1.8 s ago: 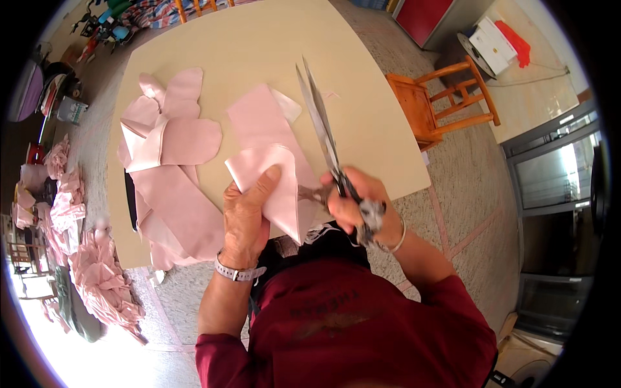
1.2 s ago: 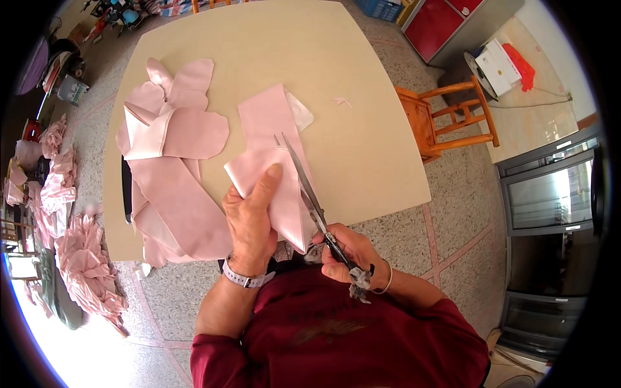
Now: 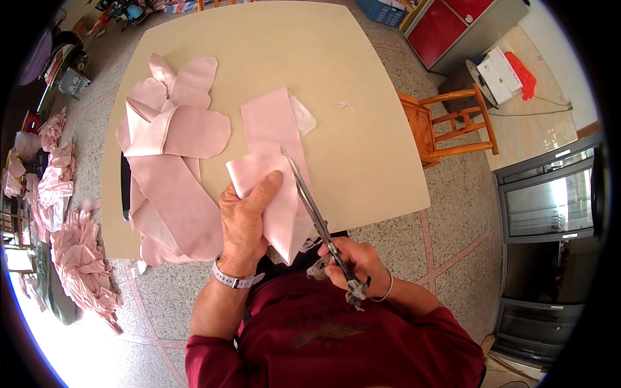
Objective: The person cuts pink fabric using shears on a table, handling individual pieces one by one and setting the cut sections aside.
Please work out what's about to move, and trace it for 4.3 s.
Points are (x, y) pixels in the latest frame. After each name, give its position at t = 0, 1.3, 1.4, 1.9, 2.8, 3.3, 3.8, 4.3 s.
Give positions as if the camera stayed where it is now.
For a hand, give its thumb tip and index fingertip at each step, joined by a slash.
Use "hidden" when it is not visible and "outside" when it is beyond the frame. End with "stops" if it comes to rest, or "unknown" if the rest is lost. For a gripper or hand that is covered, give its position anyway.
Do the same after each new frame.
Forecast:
large metal tailor's shears: (322, 231) (326, 228) (325, 229) (326, 231) (328, 235) (342, 215) (348, 209) (350, 167)
long pink fabric strip: (274, 177) (279, 185) (278, 185) (274, 186) (272, 186) (275, 172) (281, 179) (326, 216)
left hand: (276, 175)/(275, 167) (288, 192)/(289, 186) (288, 192)/(288, 186) (272, 184)/(277, 181) (275, 189)/(279, 186) (284, 184)/(284, 180) (276, 184)/(275, 178) (328, 276)/(342, 271)
right hand: (330, 270)/(326, 253) (330, 268)/(325, 248) (331, 267)/(326, 248) (339, 270)/(332, 252) (340, 269)/(336, 255) (348, 254)/(344, 244) (350, 246)/(348, 240) (334, 207)/(339, 193)

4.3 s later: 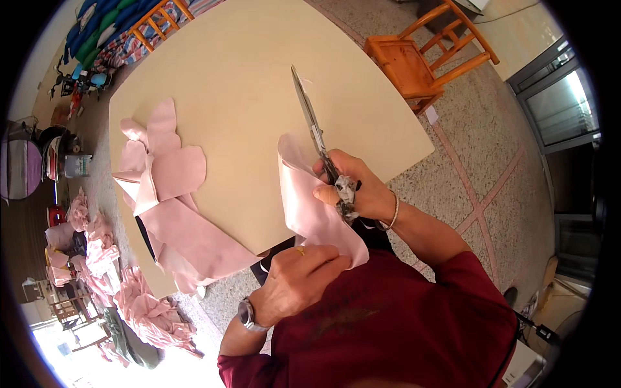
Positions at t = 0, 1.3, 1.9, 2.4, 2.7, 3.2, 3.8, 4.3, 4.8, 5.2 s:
large metal tailor's shears: (320, 145) (300, 142) (307, 137) (344, 221) (355, 232) (355, 231) (353, 231) (354, 231) (352, 193) (288, 153)
long pink fabric strip: (310, 206) (289, 214) (277, 211) (228, 206) (237, 215) (244, 220) (242, 221) (245, 221) (223, 210) (279, 218)
left hand: (331, 264)/(341, 258) (311, 233)/(304, 205) (287, 232)/(285, 211) (234, 227)/(232, 210) (238, 239)/(238, 217) (245, 246)/(247, 216) (243, 246)/(247, 217) (245, 244)/(250, 220) (239, 230)/(232, 196) (288, 232)/(282, 201)
right hand: (316, 194)/(321, 175) (298, 204)/(302, 176) (302, 202)/(307, 174) (377, 263)/(362, 238) (393, 263)/(377, 241) (389, 252)/(372, 239) (385, 249)/(372, 240) (384, 247)/(375, 238) (379, 251)/(364, 216) (298, 210)/(297, 180)

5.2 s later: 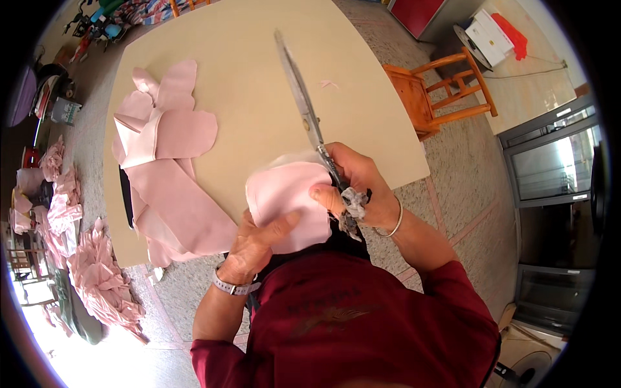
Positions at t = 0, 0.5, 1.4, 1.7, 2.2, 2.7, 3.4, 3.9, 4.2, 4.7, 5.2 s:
large metal tailor's shears: (316, 139) (316, 140) (316, 219) (314, 216) (317, 221) (318, 222) (322, 221) (329, 224) stops
long pink fabric strip: (289, 199) (284, 200) (251, 191) (255, 193) (253, 196) (250, 197) (244, 201) (243, 207) (246, 207) (258, 210) (266, 215)
left hand: (296, 215)/(292, 185) (280, 188)/(282, 177) (232, 173)/(235, 164) (238, 177)/(242, 167) (232, 180)/(239, 170) (230, 178)/(235, 169) (227, 177)/(243, 172) (233, 182)/(243, 179) (243, 187)/(248, 182) (263, 196)/(265, 192) (275, 202)/(280, 197)
right hand: (315, 193)/(315, 166) (320, 197)/(316, 174) (334, 277)/(325, 245) (332, 273)/(324, 243) (335, 267)/(328, 248) (342, 261)/(333, 248) (349, 259)/(339, 247) (357, 258)/(348, 246) (363, 257)/(354, 247) (362, 268)/(351, 246) (357, 260)/(348, 242)

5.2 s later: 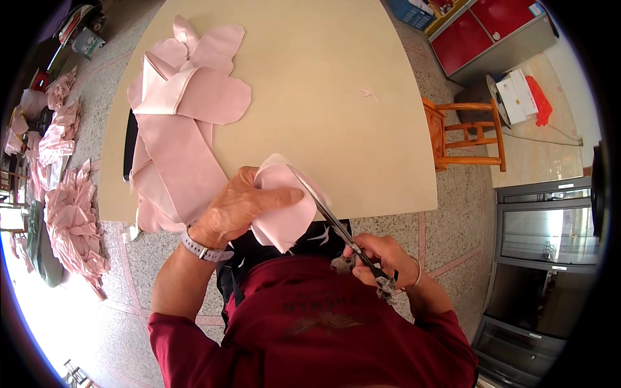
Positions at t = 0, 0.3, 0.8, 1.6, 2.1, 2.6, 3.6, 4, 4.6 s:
large metal tailor's shears: (342, 231) (340, 232) (340, 232) (341, 230) (340, 231) (338, 230) (344, 238) (346, 241) (355, 245)
long pink fabric strip: (283, 206) (279, 206) (281, 207) (291, 223) (291, 223) (289, 225) (279, 231) (275, 238) (273, 242)
left hand: (298, 195)/(301, 191) (281, 173)/(288, 179) (274, 172)/(284, 178) (301, 197)/(302, 200) (299, 196)/(299, 198) (299, 198)/(298, 199) (293, 213)/(289, 211) (294, 221)/(291, 217) (293, 232)/(283, 225)
right hand: (355, 273)/(350, 253) (355, 269)/(351, 254) (355, 272)/(351, 258) (355, 275)/(348, 254) (352, 280)/(346, 256) (353, 274)/(348, 252) (366, 270)/(358, 257) (369, 270)/(366, 257) (377, 269)/(375, 259)

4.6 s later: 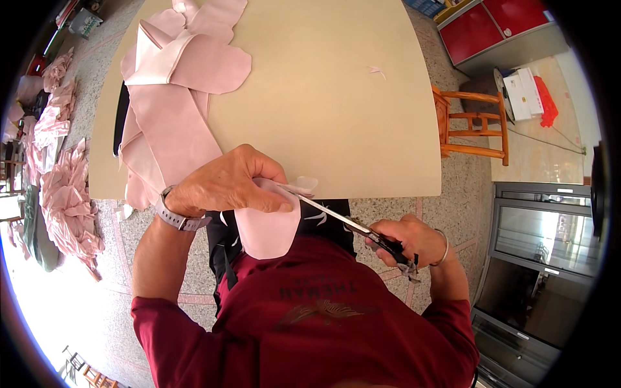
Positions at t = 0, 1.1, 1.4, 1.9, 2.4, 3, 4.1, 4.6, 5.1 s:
large metal tailor's shears: (355, 227) (367, 229) (369, 216) (372, 167) (368, 162) (309, 94) (443, 55) outside (353, 50)
long pink fabric strip: (269, 221) (297, 225) (289, 222) (318, 233) (335, 222) (273, 189) (321, 195) (228, 135) (195, 131)
stack of pink fabric pieces: (176, 95) (176, 95) (176, 95) (176, 95) (176, 95) (176, 95) (176, 95) (176, 95) (179, 72)
left hand: (290, 210)/(280, 202) (313, 210)/(302, 199) (309, 212)/(303, 201) (341, 208)/(335, 191) (322, 252)/(326, 230) (258, 219)/(263, 184) (243, 285)/(245, 269) (153, 210)/(158, 179) (182, 136)/(148, 98)
right hand: (376, 254)/(375, 243) (385, 256)/(383, 244) (383, 244)/(383, 230) (374, 233)/(367, 176) (362, 211)/(371, 169) (316, 154)/(321, 134) (414, 102)/(417, 86) (327, 20)/(334, 19) (355, 89)/(367, 83)

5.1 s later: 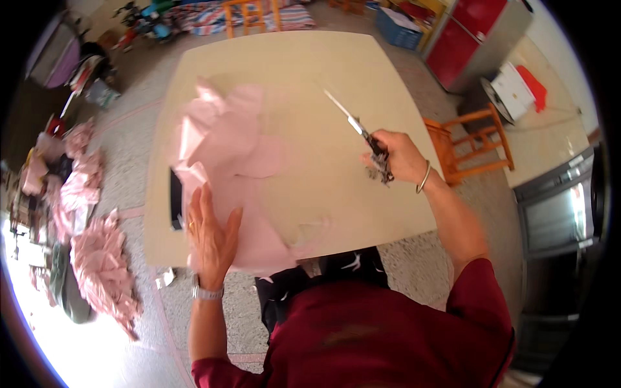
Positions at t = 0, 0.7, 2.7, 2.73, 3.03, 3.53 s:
large metal tailor's shears: (358, 128) (406, 134) (391, 134) (389, 133) (394, 141) (394, 141)
long pink fabric strip: (243, 209) (256, 215) stops
stack of pink fabric pieces: (221, 160) (242, 157) (236, 179) (236, 179) (236, 179) (240, 169)
left hand: (233, 214)/(201, 183) (258, 174)/(254, 144) (357, 281)/(367, 265) (355, 285)/(364, 268) (315, 291)/(321, 279) (249, 284)/(249, 275)
right hand: (366, 156)/(374, 148) (418, 151)/(415, 150) (406, 152)/(399, 136) (400, 154)/(392, 138) (288, 240)/(265, 219) (238, 228)/(221, 207)

